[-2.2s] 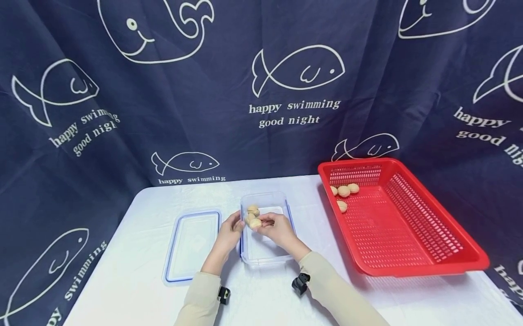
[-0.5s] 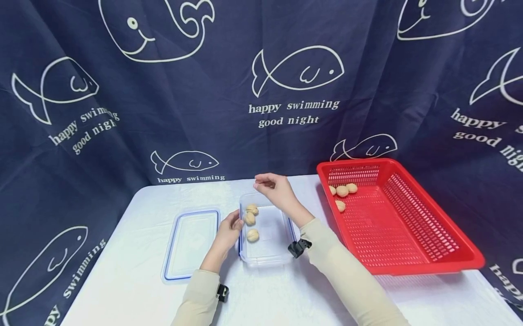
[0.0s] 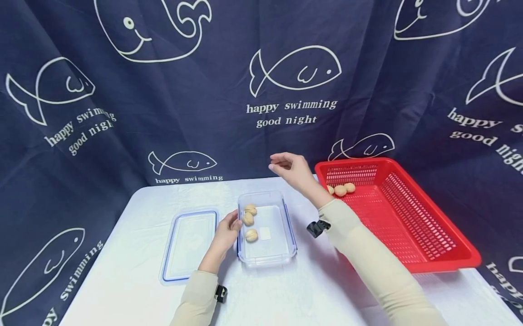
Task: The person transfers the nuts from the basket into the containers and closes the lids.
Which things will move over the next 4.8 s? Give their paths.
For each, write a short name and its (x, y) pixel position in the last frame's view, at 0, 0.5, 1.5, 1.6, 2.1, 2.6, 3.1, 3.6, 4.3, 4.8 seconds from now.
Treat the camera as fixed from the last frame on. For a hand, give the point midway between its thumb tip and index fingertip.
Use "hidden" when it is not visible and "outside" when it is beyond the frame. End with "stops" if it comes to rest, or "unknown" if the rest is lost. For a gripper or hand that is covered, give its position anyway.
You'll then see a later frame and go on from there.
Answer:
tan walnut: (338, 205) (338, 205) (338, 205) (338, 205) (338, 205) (338, 205) (338, 205) (339, 207) (339, 199) (340, 190)
right hand: (276, 163) (308, 155) (345, 170) (346, 172) (347, 181) (342, 194) (343, 206) (343, 207) (345, 199) (346, 191)

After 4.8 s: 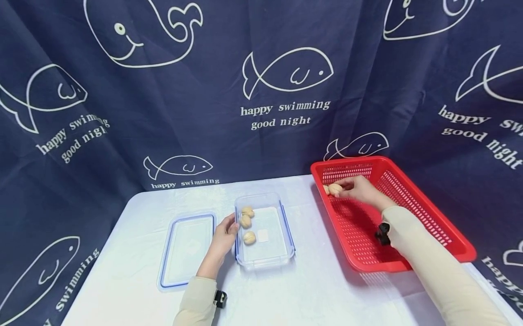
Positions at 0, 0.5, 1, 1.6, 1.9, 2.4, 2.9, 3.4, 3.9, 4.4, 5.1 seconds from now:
tan walnut: (335, 189) (335, 181) (323, 171) (294, 170) (282, 175) (262, 196) (257, 217) (254, 223) (254, 223) (255, 228) (256, 229)
right hand: (342, 191) (342, 182) (329, 173) (300, 172) (287, 177) (268, 198) (262, 218) (259, 224) (258, 224) (261, 223) (260, 204)

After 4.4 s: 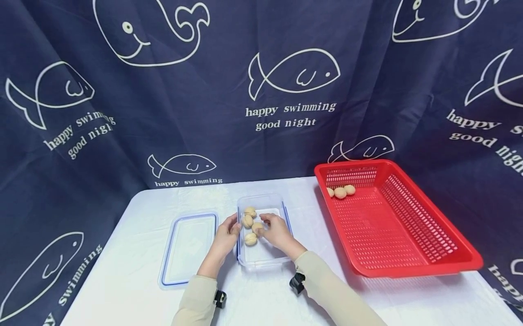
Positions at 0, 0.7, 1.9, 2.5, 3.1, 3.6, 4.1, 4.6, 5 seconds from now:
right hand: (263, 224) (263, 205) (315, 156) (340, 157) (355, 168) (358, 185) (356, 189) (352, 190) (352, 192)

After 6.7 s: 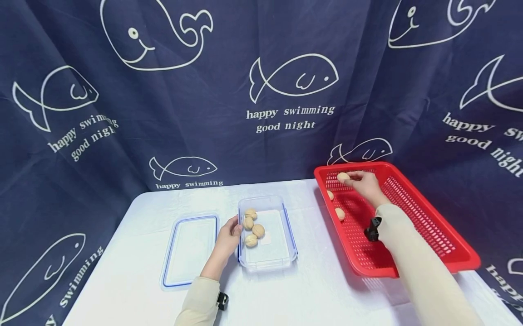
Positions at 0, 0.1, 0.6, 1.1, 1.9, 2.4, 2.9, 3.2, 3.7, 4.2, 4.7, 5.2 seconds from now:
tan walnut: (343, 177) (341, 176) (322, 168) (300, 175) (270, 204) (259, 225) (255, 236) (253, 243) (255, 256) stops
right hand: (350, 177) (348, 175) (331, 168) (307, 175) (276, 205) (266, 226) (260, 237) (258, 243) (258, 242) (258, 234) (256, 196) (276, 167)

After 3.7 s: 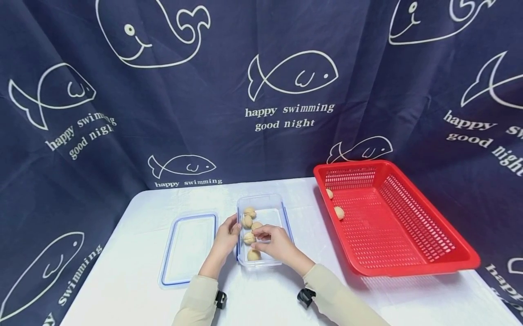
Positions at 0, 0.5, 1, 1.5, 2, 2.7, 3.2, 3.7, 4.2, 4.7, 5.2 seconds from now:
right hand: (257, 240) (257, 233) (254, 194) (275, 165) (313, 150) (347, 157) (347, 171) (342, 193) (343, 210) (342, 214) (343, 207)

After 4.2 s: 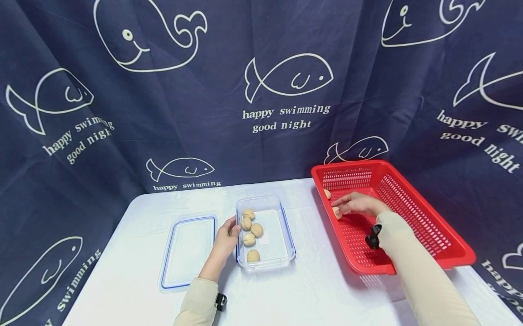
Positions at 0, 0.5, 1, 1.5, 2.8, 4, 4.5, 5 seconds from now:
tan walnut: (337, 213) (337, 213) (337, 208) (339, 196) (307, 176) (270, 199) (265, 208) (260, 211)
right hand: (341, 210) (340, 214) (341, 207) (343, 196) (313, 175) (274, 199) (269, 207) (264, 210)

